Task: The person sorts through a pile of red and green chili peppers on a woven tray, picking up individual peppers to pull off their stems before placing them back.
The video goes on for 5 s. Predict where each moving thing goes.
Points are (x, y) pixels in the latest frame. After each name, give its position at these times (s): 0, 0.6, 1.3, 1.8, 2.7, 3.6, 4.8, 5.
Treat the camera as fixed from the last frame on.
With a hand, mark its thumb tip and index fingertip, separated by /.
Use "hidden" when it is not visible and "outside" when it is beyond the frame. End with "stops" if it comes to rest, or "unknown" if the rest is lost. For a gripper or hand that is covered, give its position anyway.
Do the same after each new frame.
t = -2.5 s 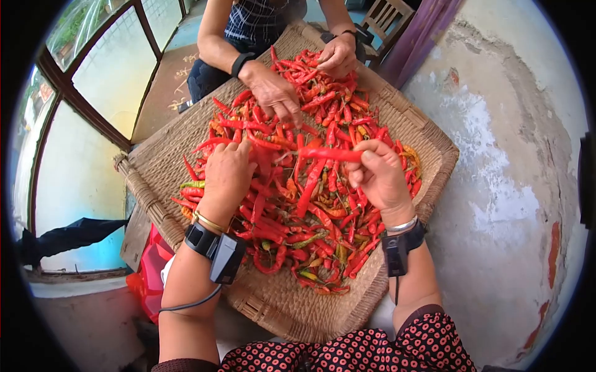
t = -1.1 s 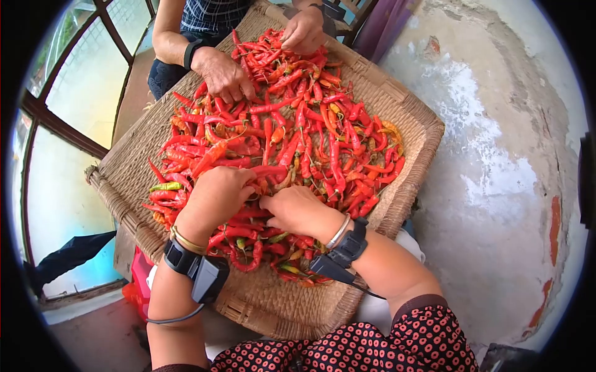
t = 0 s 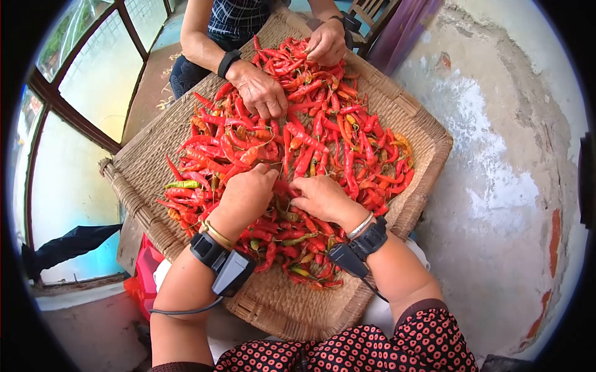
slender red chili pepper: hidden (305, 159) (277, 136) hidden hidden hidden hidden hidden
curved red chili pepper: hidden hidden (313, 197) (298, 126) (302, 126) (302, 126) hidden hidden
left hand: (266, 193)/(271, 174) (274, 182)/(271, 167) (270, 153)/(273, 145) (252, 161)/(242, 155) (264, 155)/(258, 164) (259, 161)/(250, 155) (281, 186)/(282, 181) (290, 189)/(293, 183)
right hand: (296, 203)/(294, 182) (333, 159)/(328, 164) (332, 191)/(322, 192) (338, 139)/(337, 113) (313, 192)/(313, 188) (310, 189)/(312, 189) (313, 170)/(311, 170) (301, 180)/(300, 169)

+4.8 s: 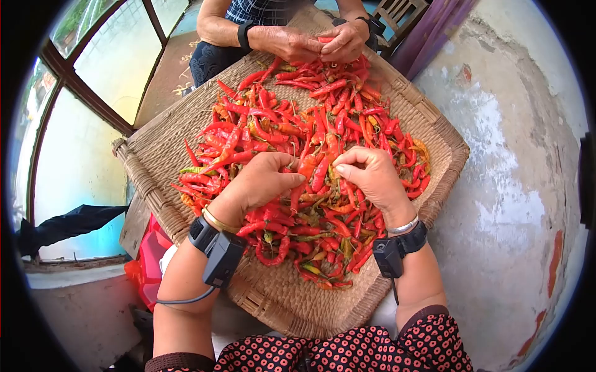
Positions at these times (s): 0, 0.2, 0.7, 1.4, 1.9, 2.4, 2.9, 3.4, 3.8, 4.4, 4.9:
orange-red chili pepper with long stem: (304, 173) (311, 175) (307, 177) (301, 166) (304, 173) (342, 136) hidden hidden hidden hidden hidden
wrinkled orange-red chili pepper: hidden hidden (321, 176) (340, 189) hidden hidden hidden hidden hidden hidden hidden
short red chili pepper: hidden hidden hidden hidden hidden hidden hidden hidden hidden (306, 186) (342, 117)
left hand: (304, 181)/(305, 176) (313, 184)/(315, 178) (310, 182)/(312, 177) (303, 174)/(301, 172) (307, 174)/(308, 176) (300, 154)/(307, 164) (291, 152)/(305, 149) (237, 144)/(225, 132) (271, 189)/(261, 185) (287, 188)/(285, 189) (276, 211)/(271, 198)
right hand: (338, 168)/(335, 167) (324, 177)/(324, 165) (324, 181)/(323, 152) (353, 185)/(333, 167) (349, 151)/(355, 119) (359, 139)/(352, 129) (304, 205)/(301, 200) (336, 159)/(325, 153) (314, 182)/(308, 174) (315, 194)/(304, 185) (350, 148)/(354, 126)

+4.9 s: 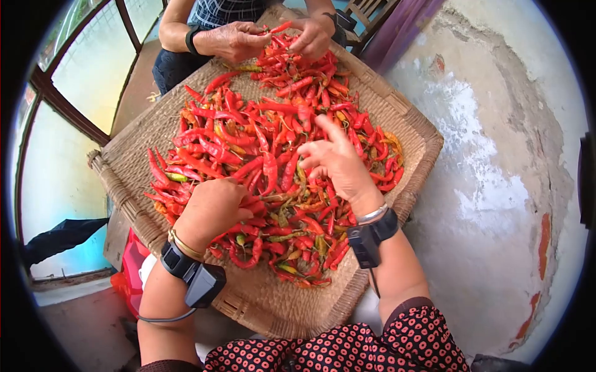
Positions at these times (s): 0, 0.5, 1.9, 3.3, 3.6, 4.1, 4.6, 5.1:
red chili pepper: hidden hidden hidden (294, 168) (298, 167) (302, 167) (310, 102) hidden
left hand: (245, 213)/(239, 200) (255, 209)/(243, 201) (275, 125)/(272, 122) (256, 188)/(246, 180) (260, 179)/(255, 166) (301, 138)/(291, 126) (299, 124)/(292, 125) (337, 198)/(332, 187)
right hand: (313, 145)/(318, 122) (279, 187)/(276, 176) (300, 193)/(300, 191) (309, 176)/(307, 163) (314, 172)/(313, 164) (328, 161)/(324, 156) (342, 156)/(337, 152) (364, 152)/(356, 149)

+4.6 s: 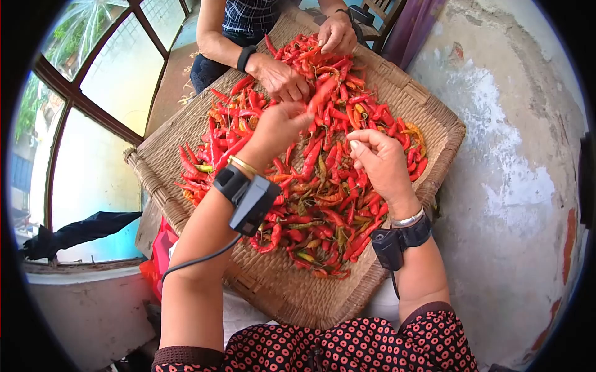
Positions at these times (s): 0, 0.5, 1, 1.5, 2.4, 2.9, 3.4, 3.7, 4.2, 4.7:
slender red chili pepper: hidden hidden (358, 166) (314, 97) hidden hidden hidden hidden hidden hidden
small orange chili pepper: hidden hidden hidden hidden (342, 154) (285, 151) (297, 161) (305, 164) hidden hidden
left hand: (313, 116)/(308, 118) (354, 187)/(350, 176) (339, 164)/(341, 160) (297, 84)/(296, 75) (336, 163)/(329, 156) (288, 163)/(294, 153) (299, 163)/(308, 166) (301, 167)/(308, 169) (244, 161)/(237, 146) (293, 177)/(301, 168)
right hand: (352, 143)/(348, 140) (374, 139)/(367, 136) (384, 143)/(378, 141) (388, 145)/(383, 142) (359, 164)/(361, 149) (342, 187)/(345, 182) (301, 174)/(297, 163) (302, 173)/(302, 165) (318, 148)/(316, 140) (307, 154)/(299, 157)

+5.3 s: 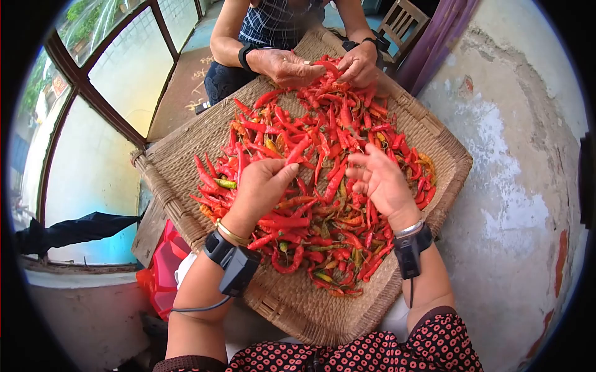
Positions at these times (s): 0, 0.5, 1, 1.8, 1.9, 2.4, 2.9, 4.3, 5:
long red chili pepper: hidden hidden hidden (345, 156) (337, 127) (330, 107) hidden hidden hidden
left hand: (294, 167)/(291, 172) (334, 207)/(331, 197) (254, 174)/(241, 157) (301, 203)/(289, 195) (292, 201)/(281, 194) (288, 174)/(287, 171) (287, 190)/(286, 180) (301, 172)/(305, 176) (293, 205)/(288, 199)
right hand: (375, 153)/(360, 145) (329, 194)/(327, 200) (349, 172)/(338, 167) (367, 153)/(355, 148) (377, 148)/(365, 137) (330, 191)/(324, 184) (325, 199)/(323, 187) (330, 202)/(325, 202) (335, 198)/(325, 189)

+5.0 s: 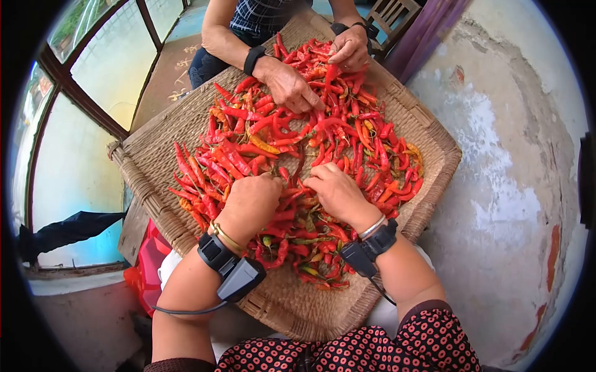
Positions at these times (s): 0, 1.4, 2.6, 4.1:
left hand: (275, 197)/(270, 191) (300, 178)/(298, 169) (297, 218)/(295, 197) (304, 176)/(311, 173)
right hand: (320, 189)/(309, 179) (331, 190)/(322, 178) (348, 177)/(353, 161) (307, 190)/(297, 169)

